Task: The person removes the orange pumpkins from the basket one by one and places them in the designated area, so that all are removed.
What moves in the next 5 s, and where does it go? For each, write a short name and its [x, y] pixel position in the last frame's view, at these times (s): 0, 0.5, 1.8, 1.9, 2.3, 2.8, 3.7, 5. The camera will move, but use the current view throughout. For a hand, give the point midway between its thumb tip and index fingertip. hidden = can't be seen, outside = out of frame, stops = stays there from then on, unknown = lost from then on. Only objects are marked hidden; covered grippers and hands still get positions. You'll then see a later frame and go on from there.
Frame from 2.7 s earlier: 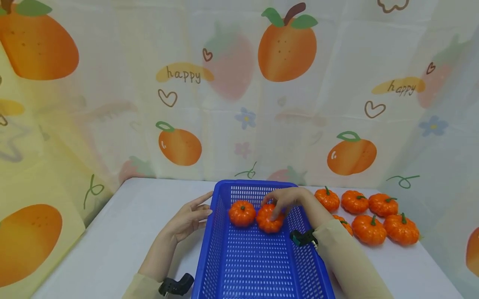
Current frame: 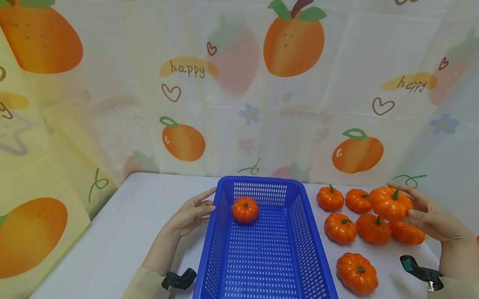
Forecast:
small orange toy pumpkin: [390, 203] [401, 242] [395, 264] stops
right hand: [387, 196] [398, 233] [391, 252] [392, 252] [394, 247] [395, 226] [316, 151] [241, 199]

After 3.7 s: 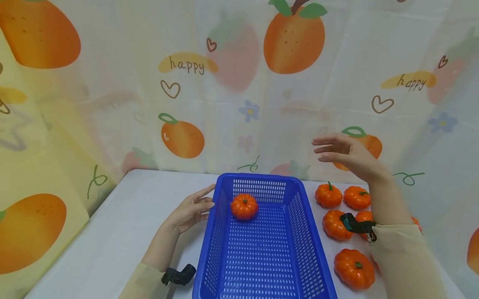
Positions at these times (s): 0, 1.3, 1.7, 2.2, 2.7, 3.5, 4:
small orange toy pumpkin: [244, 207] [244, 207] [243, 210] [251, 217] [251, 202] [279, 173] [330, 178]
right hand: [315, 149] [240, 197] [240, 210] [246, 216] [246, 202] [275, 171] [321, 173]

